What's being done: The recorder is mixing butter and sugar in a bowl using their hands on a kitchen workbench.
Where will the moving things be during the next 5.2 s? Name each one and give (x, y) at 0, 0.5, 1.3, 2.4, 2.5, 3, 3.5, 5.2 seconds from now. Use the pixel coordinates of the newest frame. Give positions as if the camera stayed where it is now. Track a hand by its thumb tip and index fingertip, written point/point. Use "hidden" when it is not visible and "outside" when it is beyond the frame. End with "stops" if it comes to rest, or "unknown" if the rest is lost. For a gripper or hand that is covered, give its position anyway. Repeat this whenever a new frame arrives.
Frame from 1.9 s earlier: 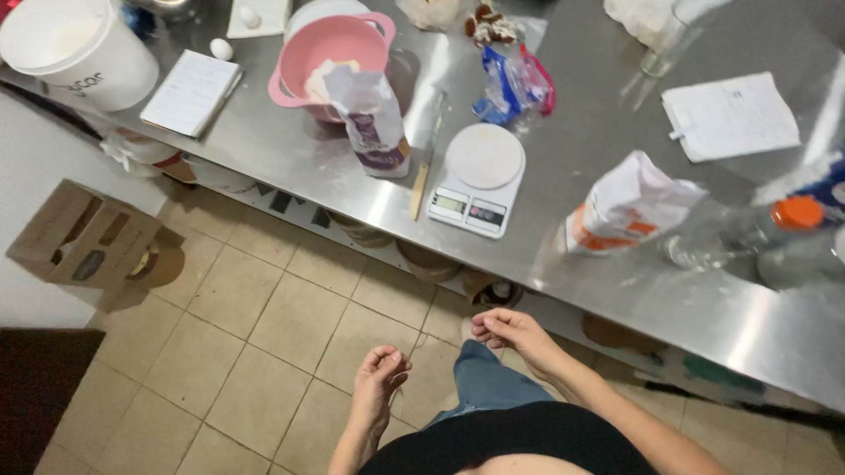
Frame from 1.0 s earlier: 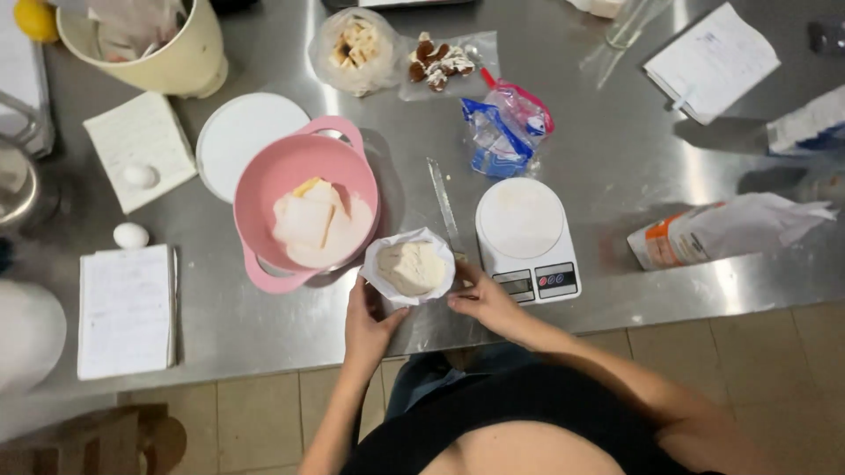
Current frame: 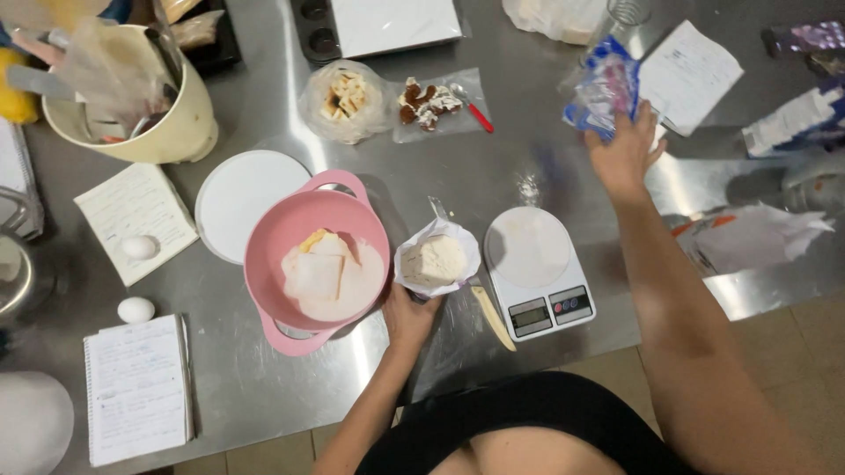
pink two-handled mixing bowl: (317, 260) (317, 260) (316, 247) (304, 325) (308, 326) (310, 317) (284, 309) (306, 303)
purple and white flour bag: (434, 261) (421, 193) (410, 166) stops
serrated knife with cream handle: (478, 290) (479, 283) (461, 260) (443, 265) (437, 276) (410, 297) stops
left hand: (444, 295)/(410, 271) (426, 233)/(387, 209) (292, 317)/(264, 311) (264, 390)/(247, 366) (266, 392)/(248, 368) (280, 393)/(247, 381) outside/(183, 470) (111, 415)/(103, 398)
right hand: (585, 136)/(613, 115) (450, 256)/(447, 228) (399, 278)/(401, 242) (448, 330)/(455, 300) (438, 325)/(442, 298) (373, 343)/(376, 303) (374, 322)/(365, 300) (328, 340)/(359, 314)

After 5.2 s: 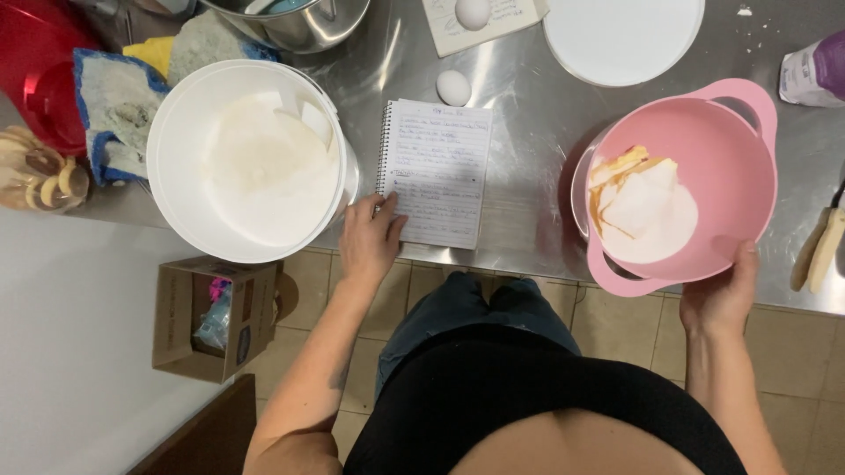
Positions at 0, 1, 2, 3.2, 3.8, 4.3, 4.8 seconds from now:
left hand: (401, 220)/(393, 199) (397, 359)/(393, 355) (414, 226)/(390, 192) (438, 247)/(406, 210) (434, 260)/(408, 221) (425, 259)/(400, 221) (434, 275)/(431, 245)
right hand: (746, 245)/(733, 223) (817, 252)/(792, 213) (803, 253)/(762, 221) (796, 253)/(751, 223) (796, 253)/(748, 219) (795, 252)/(746, 226) (789, 252)/(743, 224)

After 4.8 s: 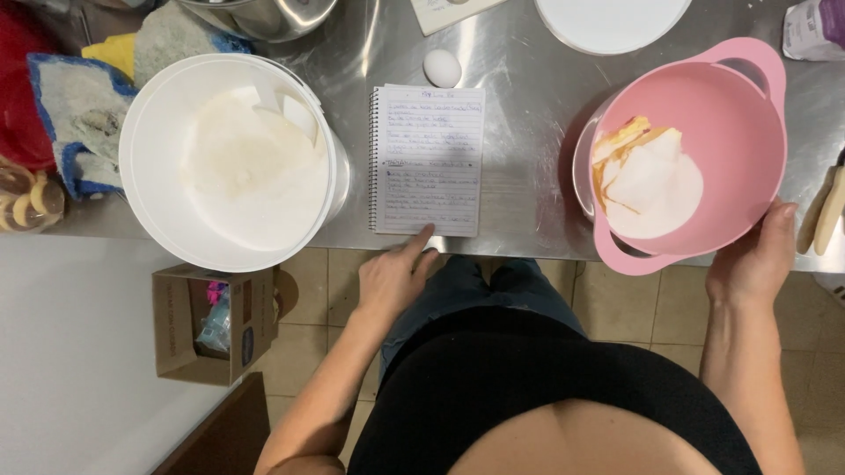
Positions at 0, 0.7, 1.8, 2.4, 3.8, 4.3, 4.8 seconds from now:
pink two-handled mixing bowl: (688, 157) (691, 159) (686, 157) (657, 167) (670, 137) (641, 136) (725, 153)
left hand: (431, 257)/(425, 227) (438, 265)/(432, 237) (442, 262)/(433, 223) (478, 255)/(480, 229) (571, 173)/(582, 109) (587, 166)/(582, 95) (639, 172)/(629, 104)
right hand: (798, 209)/(747, 183) (800, 211)/(749, 196) (775, 201)/(750, 182) (758, 211)/(731, 202) (750, 218)/(732, 200) (780, 202)/(770, 178) (832, 203)/(824, 176)

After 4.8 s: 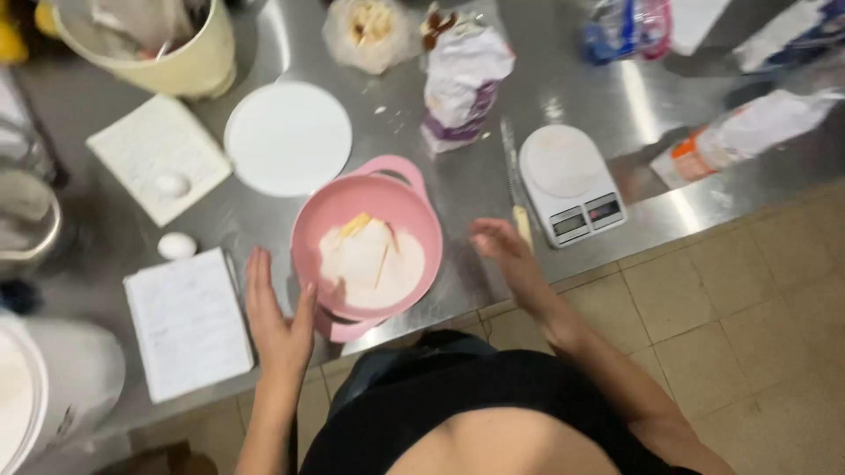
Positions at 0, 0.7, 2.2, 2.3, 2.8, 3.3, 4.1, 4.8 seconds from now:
pink two-handled mixing bowl: (367, 247) (354, 250) (323, 262) (324, 262) (326, 260) (325, 262) (321, 258) (317, 260)
sugar-covered butter block: (363, 251) (363, 251) (342, 268) (343, 268) (336, 266) (339, 265) (354, 261) (331, 266)
left hand: (313, 285)/(265, 251) (324, 320)/(309, 300) (297, 322)/(284, 297) (297, 322)/(284, 296) (297, 325)/(287, 295) (298, 326)/(286, 297) stops
right hand: (480, 238)/(475, 221) (385, 290)/(378, 256) (321, 267)/(324, 253) (325, 266)/(330, 252) (341, 293)/(331, 250) (329, 265)/(337, 249) (368, 297)/(388, 256) (342, 264)/(330, 234)

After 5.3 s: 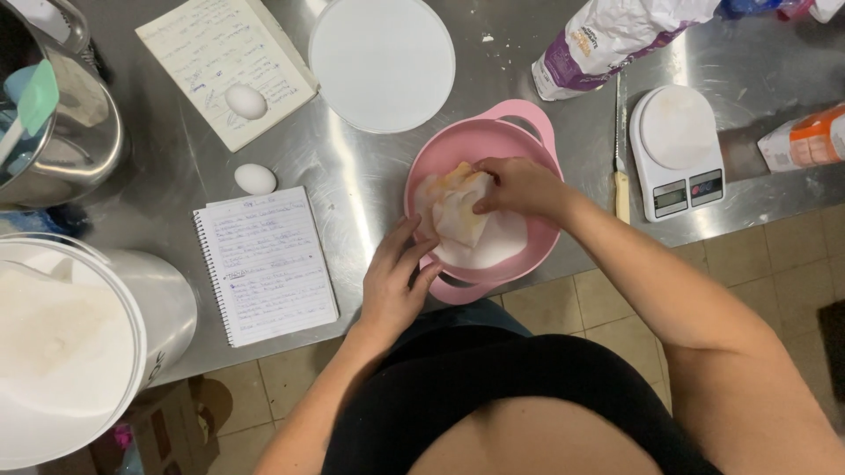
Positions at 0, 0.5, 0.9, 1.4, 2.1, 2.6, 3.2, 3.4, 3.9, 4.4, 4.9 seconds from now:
left hand: (444, 266)/(437, 241) (443, 264)/(437, 240) (441, 263)/(435, 239) (441, 262)/(435, 240) (443, 263)/(437, 241) (442, 264)/(436, 240) (446, 268)/(436, 242) (449, 286)/(437, 244) (451, 301)/(441, 250) (454, 300)/(443, 247) (458, 297)/(443, 246)
right hand: (474, 214)/(474, 175) (473, 202)/(480, 179) (496, 196)/(491, 176) (481, 192)/(482, 178) (495, 236)/(500, 194) (505, 208)/(504, 198) (491, 210)/(494, 194) (506, 210)/(505, 186) (508, 205)/(506, 190) (492, 215)/(497, 203) (493, 229)/(497, 203)

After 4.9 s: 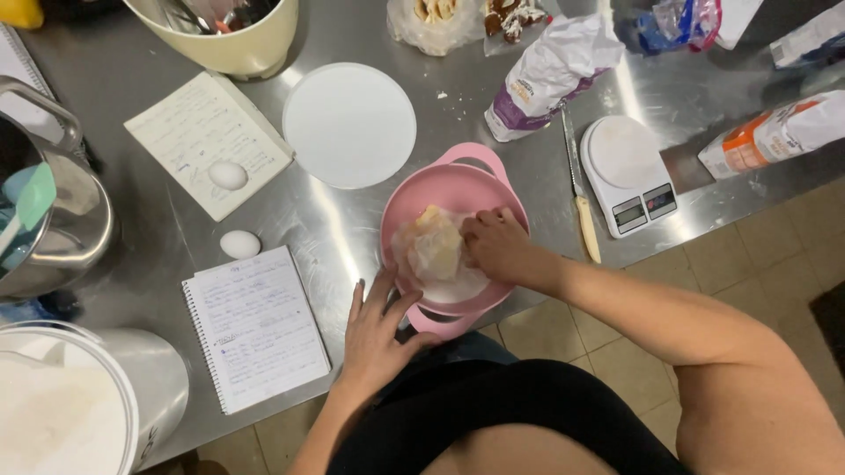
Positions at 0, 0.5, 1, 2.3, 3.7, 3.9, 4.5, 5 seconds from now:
right hand: (470, 267)/(471, 241) (485, 277)/(475, 234) (475, 257)/(469, 229) (477, 249)/(472, 228) (477, 271)/(469, 226) (472, 253)/(470, 233) stops

